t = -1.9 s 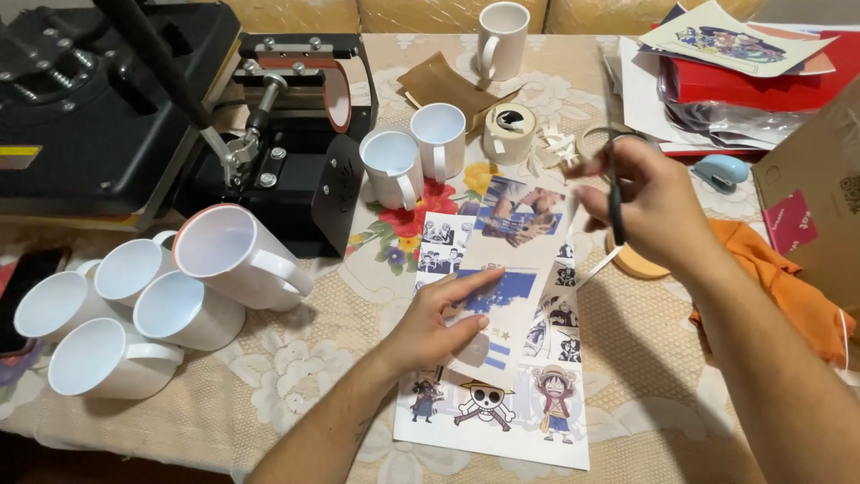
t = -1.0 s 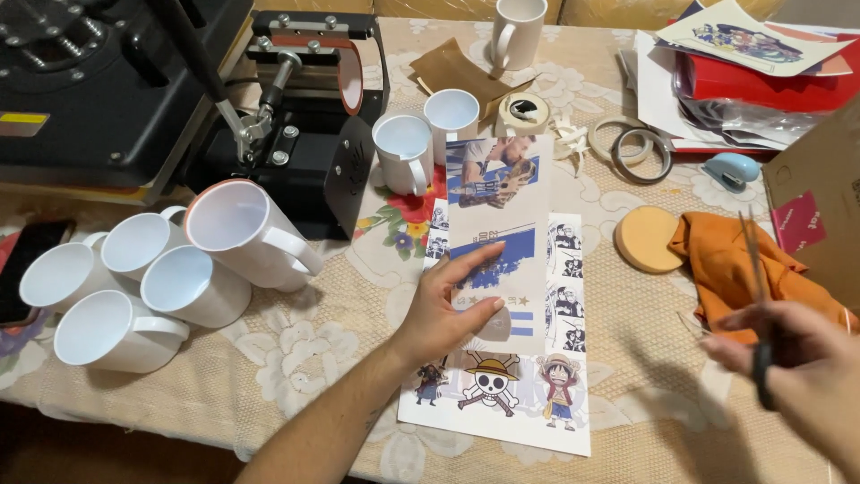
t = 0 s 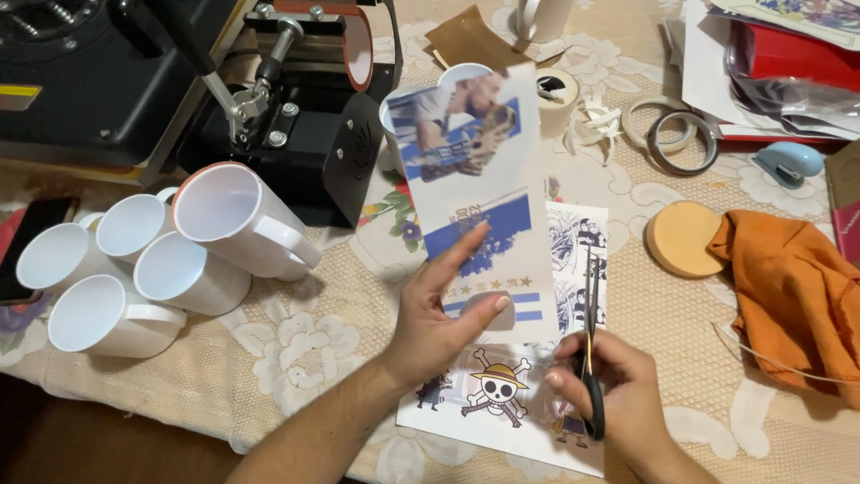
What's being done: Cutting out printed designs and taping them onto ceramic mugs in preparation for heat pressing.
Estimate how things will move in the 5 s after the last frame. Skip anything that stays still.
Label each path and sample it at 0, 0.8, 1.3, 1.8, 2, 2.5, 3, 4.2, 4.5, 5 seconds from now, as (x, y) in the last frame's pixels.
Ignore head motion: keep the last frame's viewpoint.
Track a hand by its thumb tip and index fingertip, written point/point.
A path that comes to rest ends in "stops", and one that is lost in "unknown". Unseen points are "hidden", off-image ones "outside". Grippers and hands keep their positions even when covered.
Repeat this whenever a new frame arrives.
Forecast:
black-handled scissors: (590, 352) (563, 393) (562, 391) (561, 388) (560, 385) (560, 380) (561, 375) (574, 376) (574, 374) (580, 368)
blue and white footballer print: (477, 215) (475, 221) (474, 219) (474, 217) (473, 217) (471, 216) (473, 217) (505, 245) (505, 245) (520, 267)
left hand: (504, 300)/(481, 227) (507, 317)/(480, 238) (507, 317)/(480, 238) (505, 318)/(480, 241) (506, 318)/(479, 242) (505, 318)/(478, 241) (506, 319)/(480, 240) (493, 305)/(468, 241) (493, 307)/(467, 241) (505, 320)/(483, 252)
right hand: (548, 376)/(560, 359) (522, 406)/(542, 402) (520, 406)/(542, 403) (522, 406)/(544, 407) (522, 404)/(545, 407) (524, 403)/(545, 408) (525, 402)/(544, 408) (541, 403)/(550, 404) (540, 401)/(545, 401) (552, 417)/(546, 385)

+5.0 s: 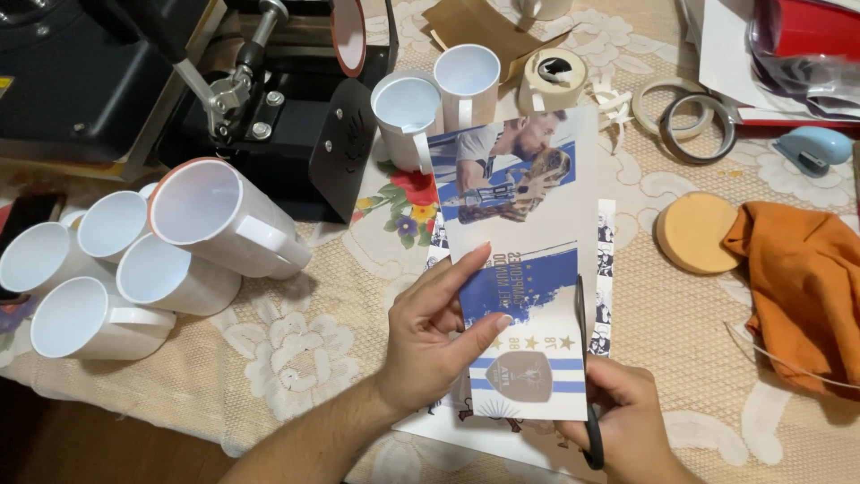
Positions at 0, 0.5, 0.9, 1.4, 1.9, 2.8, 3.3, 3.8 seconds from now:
black-handled scissors: (585, 366) (586, 366) (600, 367) (586, 363) (592, 372) (598, 366) (604, 364) (606, 361)
blue and white footballer print: (521, 263) (525, 263) (542, 291) (522, 297) (529, 329) (540, 341) (545, 355) (549, 355)
left hand: (505, 319)/(481, 248) (507, 321)/(484, 248) (523, 342)/(507, 271) (506, 340)/(486, 256) (511, 329)/(495, 266) (522, 344)/(509, 276) (529, 352)/(518, 286) (531, 356)/(521, 289)
right hand: (555, 416)/(549, 384) (536, 415)/(546, 379) (540, 416)/(554, 361) (534, 418)/(542, 375) (536, 423)/(546, 374) (542, 417)/(551, 368) (548, 408)/(559, 366) (550, 404)/(560, 361)

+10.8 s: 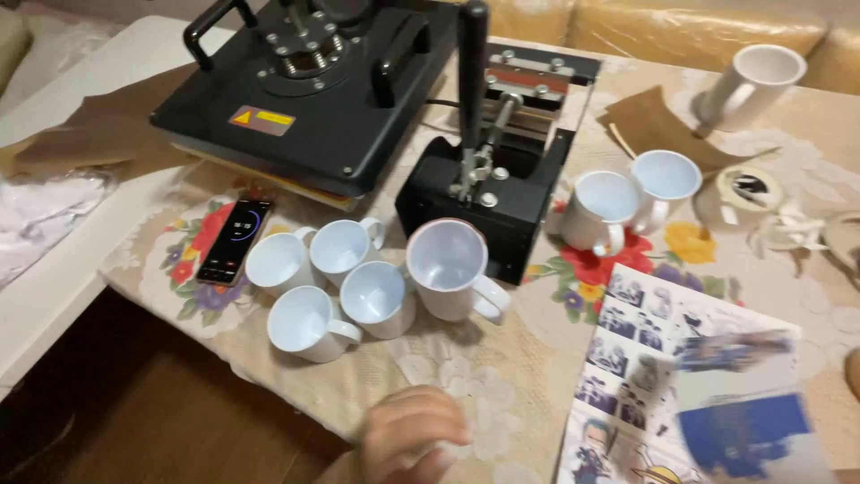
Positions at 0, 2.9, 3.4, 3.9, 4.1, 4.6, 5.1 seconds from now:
blue and white footballer print: (739, 410) (699, 447) (751, 466) (760, 477) stops
white ceramic mug: hidden hidden outside outside outside (704, 429) (682, 435)
left hand: (449, 447)/(459, 428) (554, 388)/(557, 379) (585, 384)/(574, 348) (639, 449)/(657, 429) (636, 423)/(687, 439) (542, 400)/(531, 362) (523, 370)/(525, 357)

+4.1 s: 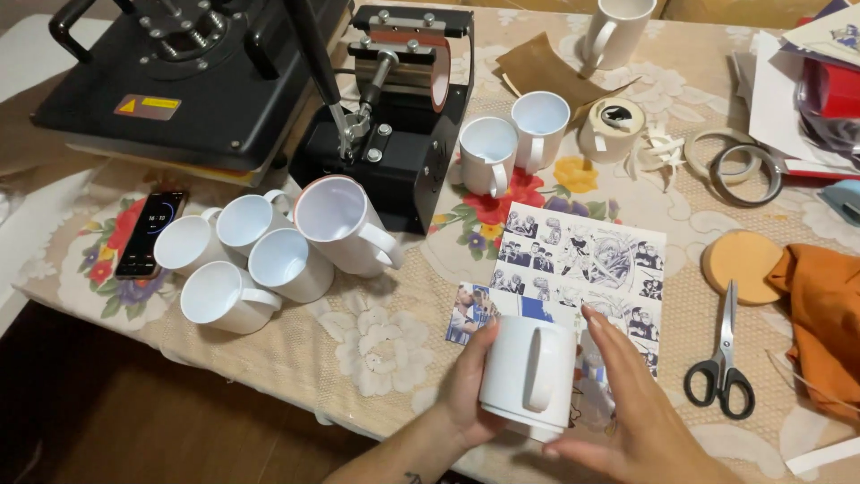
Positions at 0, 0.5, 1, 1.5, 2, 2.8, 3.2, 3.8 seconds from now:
blue and white footballer print: (527, 311) (527, 311) (527, 311) (535, 313) (593, 321) (604, 328) (625, 311) (628, 336)
white ceramic mug: (529, 374) (568, 322) (557, 332) (559, 333) (577, 335) (593, 334) (571, 326) (582, 350)
left hand: (499, 321)/(548, 330) (432, 320)/(427, 293) (415, 300)/(422, 290) (494, 319)/(502, 304) (558, 332)/(563, 296) (582, 351)/(582, 274) (551, 319)/(575, 275) (567, 310)/(588, 289)
right hand: (550, 452)/(591, 321) (572, 377)/(606, 282) (567, 386)/(589, 297) (567, 390)/(589, 299) (578, 388)/(611, 298) (588, 383)/(627, 297) (715, 376)/(718, 270) (619, 375)/(624, 365)

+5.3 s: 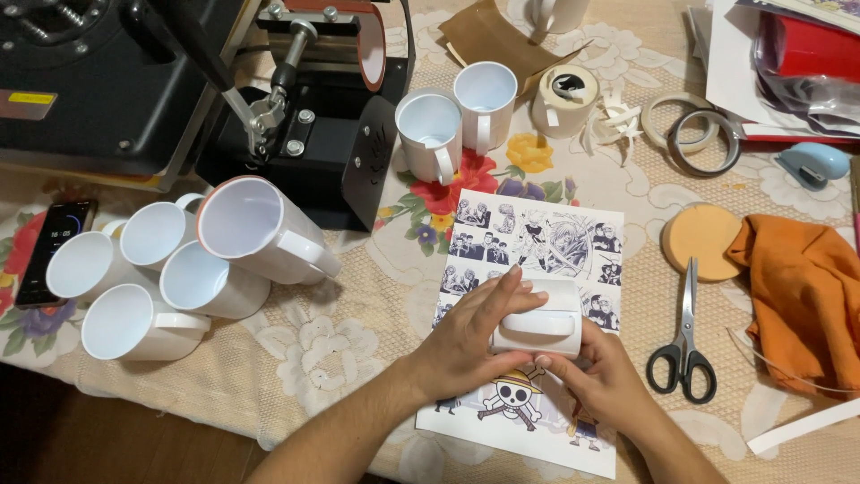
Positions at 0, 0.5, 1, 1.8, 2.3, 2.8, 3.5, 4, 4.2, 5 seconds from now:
blue and white footballer print: (544, 298) (548, 301) (550, 300) (552, 311) (553, 313) (551, 316) (558, 319) (551, 307) stops
white ceramic mug: (537, 320) (542, 323) (539, 322) (543, 332) (543, 333) (543, 334) (548, 339) (538, 327) stops
left hand: (533, 360)/(516, 273) (541, 364)/(517, 281) (540, 365)/(519, 274) (539, 375)/(520, 286) (541, 373)/(504, 285) (540, 371)/(500, 287) (539, 380)/(506, 279) (535, 370)/(491, 253) (534, 369)/(491, 251) (535, 373)/(497, 261)
right hand: (540, 361)/(535, 326) (544, 363)/(535, 328) (544, 364)/(533, 335) (596, 322)/(549, 332) (565, 367)/(541, 330) (559, 370)/(541, 334) (608, 323)/(563, 318) (550, 377)/(541, 332) (553, 370)/(542, 342) (559, 367)/(542, 331)

